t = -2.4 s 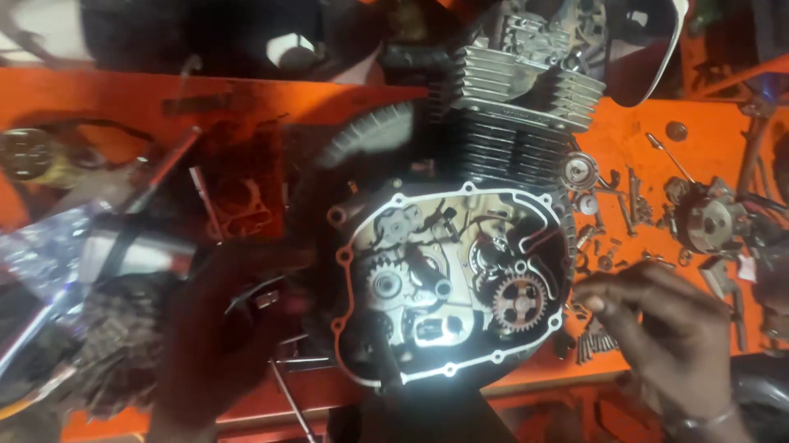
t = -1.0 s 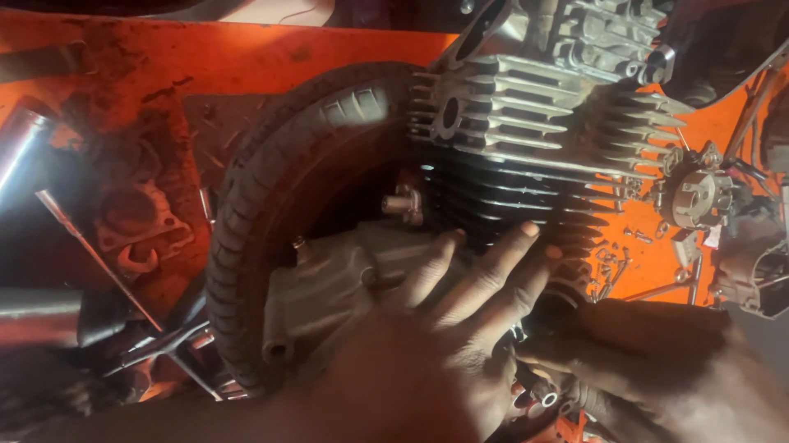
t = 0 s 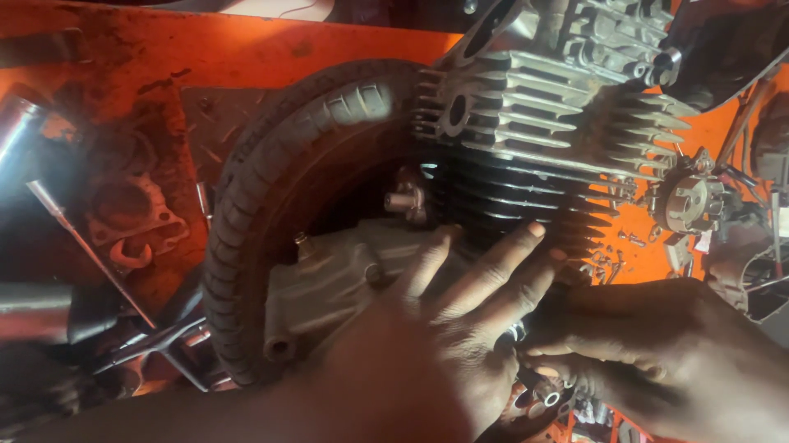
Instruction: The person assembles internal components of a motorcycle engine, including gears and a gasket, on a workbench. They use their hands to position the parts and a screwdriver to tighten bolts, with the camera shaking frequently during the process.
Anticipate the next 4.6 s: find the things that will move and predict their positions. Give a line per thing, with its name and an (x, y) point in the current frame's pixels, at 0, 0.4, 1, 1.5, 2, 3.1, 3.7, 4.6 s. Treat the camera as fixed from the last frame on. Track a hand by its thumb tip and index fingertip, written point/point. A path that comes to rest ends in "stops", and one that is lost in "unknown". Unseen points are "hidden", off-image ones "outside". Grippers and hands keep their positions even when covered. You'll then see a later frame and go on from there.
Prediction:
left hand: (532, 425)/(480, 380) (517, 403)/(478, 365) (544, 428)/(482, 371) (533, 425)/(484, 373) (519, 415)/(466, 373) (503, 398)/(514, 304) (497, 385)/(518, 282) (498, 392)/(516, 297)
right hand: (554, 377)/(532, 358) (554, 367)/(539, 345) (553, 365)/(549, 328) (557, 376)/(539, 353) (565, 379)/(529, 357) (554, 372)/(522, 348) (561, 362)/(532, 331) (573, 363)/(535, 332)

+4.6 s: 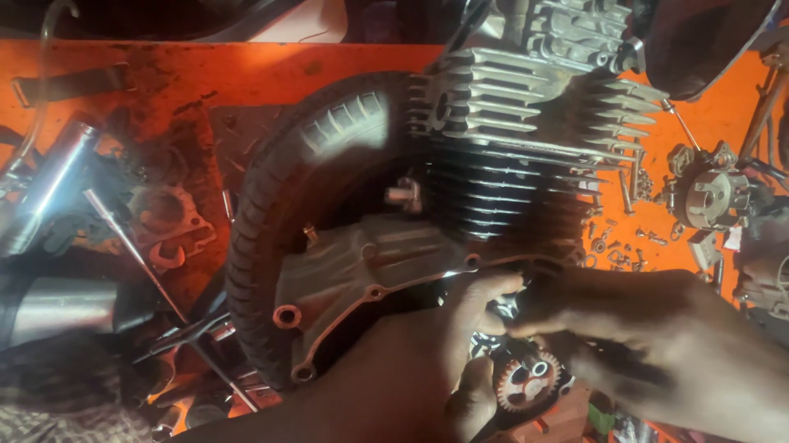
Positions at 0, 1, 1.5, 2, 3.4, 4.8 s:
small steel pinion gear: (505, 310) (582, 412) (558, 379) (542, 379) (535, 401) (524, 376)
left hand: (484, 380)/(505, 288) (508, 392)/(533, 321) (489, 384)/(525, 297) (469, 398)/(512, 304) (513, 394)/(522, 313) (506, 377)/(524, 309)
right hand: (568, 354)/(528, 323) outside/(647, 356) (516, 428)/(582, 353) (524, 404)/(578, 339) (524, 433)/(558, 371) (488, 434)/(563, 382)

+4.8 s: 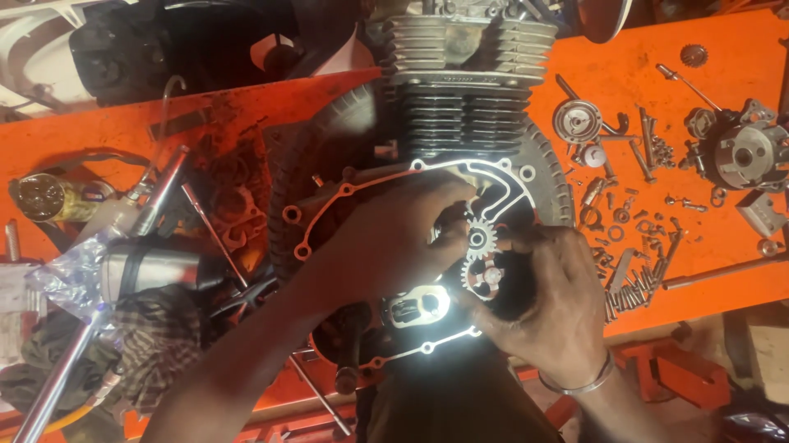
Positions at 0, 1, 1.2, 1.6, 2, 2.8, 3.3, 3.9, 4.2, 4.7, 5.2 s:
small steel pinion gear: (478, 239) (484, 245) (484, 248) (485, 248) (485, 249) (483, 250) (484, 256) (481, 255) (485, 260) (479, 261) (477, 244)
left hand: (459, 234)/(469, 187) (472, 227)/(488, 196) (472, 234)/(487, 204) (471, 226)/(483, 204) (473, 230)/(484, 200) (467, 243)/(483, 208) (466, 246)/(479, 208) (463, 247)/(463, 235) (467, 251)/(474, 233) (455, 248)/(463, 230) (443, 268)/(452, 238)
right hand: (462, 295)/(512, 244) (467, 300)/(512, 258) (467, 302)/(516, 260) (467, 304)/(514, 262) (468, 304)/(513, 260) (467, 305)/(513, 261) (468, 292)/(505, 239) (477, 278)/(500, 239) (474, 279)/(501, 240) (480, 278)/(488, 233) (473, 260)/(481, 219)

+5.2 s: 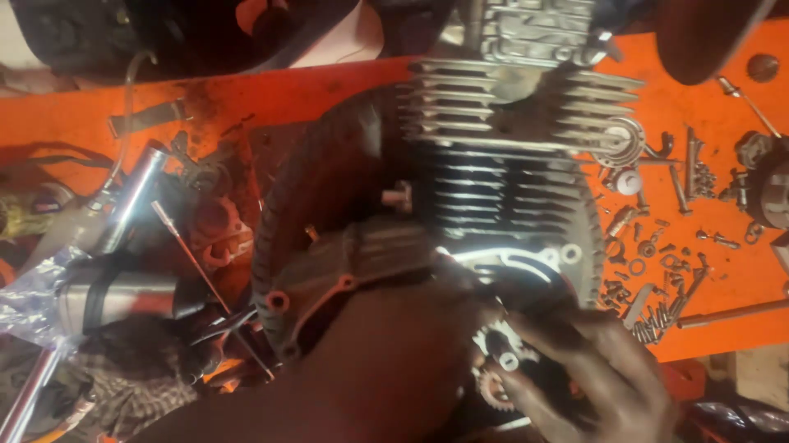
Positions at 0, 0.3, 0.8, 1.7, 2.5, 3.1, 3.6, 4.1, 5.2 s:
small steel pinion gear: (503, 343) (540, 418) (623, 394) (623, 354) outside outside (528, 411) (516, 348) (491, 371)
motorcycle engine with open crankcase: (450, 252) (450, 252) (450, 252) (450, 252) (450, 252) (450, 252) (450, 252) (449, 272) (443, 295)
left hand: (457, 364)/(471, 324) (442, 376)/(455, 330) (468, 428)/(510, 374) outside outside outside outside outside outside
right hand: (496, 359)/(511, 315) outside/(539, 442) (630, 393)/(630, 387) (614, 373)/(616, 356) outside outside (519, 428)/(541, 406) (547, 395)/(544, 333) (513, 403)/(484, 365)

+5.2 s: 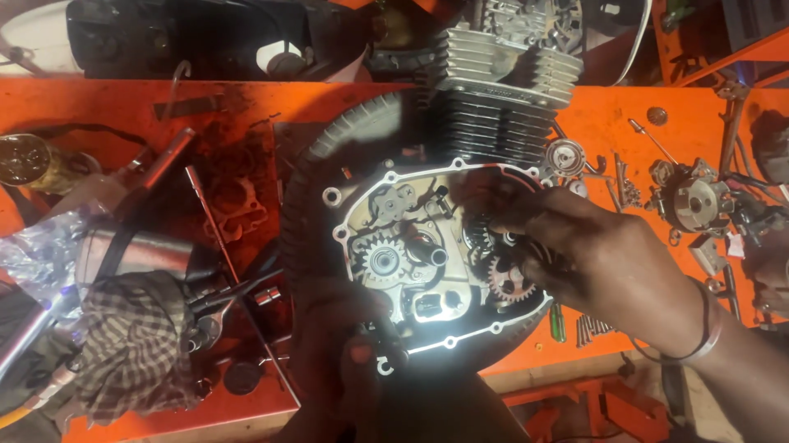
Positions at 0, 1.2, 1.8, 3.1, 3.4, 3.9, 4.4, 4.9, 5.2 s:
small steel pinion gear: (503, 234) (500, 232) (504, 234) (517, 235) (522, 241) (518, 238) (514, 234) (511, 237) (509, 239)
motorcycle engine with open crankcase: (454, 212) (451, 209) (453, 210) (470, 207) stops
left hand: (362, 333)/(372, 306) (368, 325)/(375, 301) (374, 325)/(378, 301) (397, 345)/(411, 310) (485, 251)/(506, 215) (471, 266)/(519, 221) (480, 261)/(504, 217) (486, 256)/(510, 212) (489, 259)/(504, 220)
right hand: (520, 262)/(499, 224) (521, 268)/(490, 221) (518, 263)/(501, 222) (509, 259)/(525, 219) (509, 260)/(526, 221) (510, 257)/(534, 226) (512, 253)/(521, 206) (521, 249)/(540, 224) (535, 245)/(565, 221)

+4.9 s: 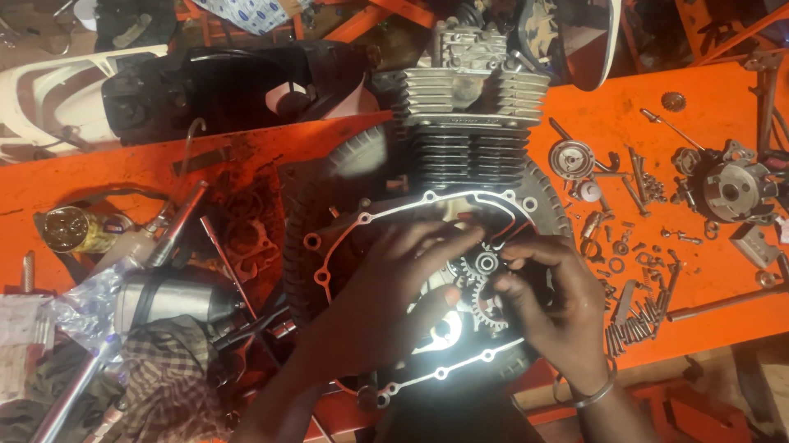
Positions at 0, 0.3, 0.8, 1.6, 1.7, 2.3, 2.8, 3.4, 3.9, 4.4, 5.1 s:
left hand: (451, 294)/(473, 245) (455, 296)/(468, 254) (454, 304)/(463, 270) (464, 329)/(466, 274) (464, 328)/(464, 278) (460, 324)/(470, 259) (453, 271)/(463, 237) (461, 282)/(480, 247) (422, 294)/(446, 255) (437, 273)/(444, 243) (433, 277)/(455, 222)
right hand: (500, 274)/(515, 248) (507, 272)/(534, 245) (526, 251)/(553, 228) (506, 260)/(542, 232) (535, 240)/(576, 220) (506, 261)/(547, 214) (478, 273)/(495, 246) (513, 291)/(513, 254) (592, 397)/(596, 380) (503, 306)/(506, 278) (447, 306)/(471, 275)

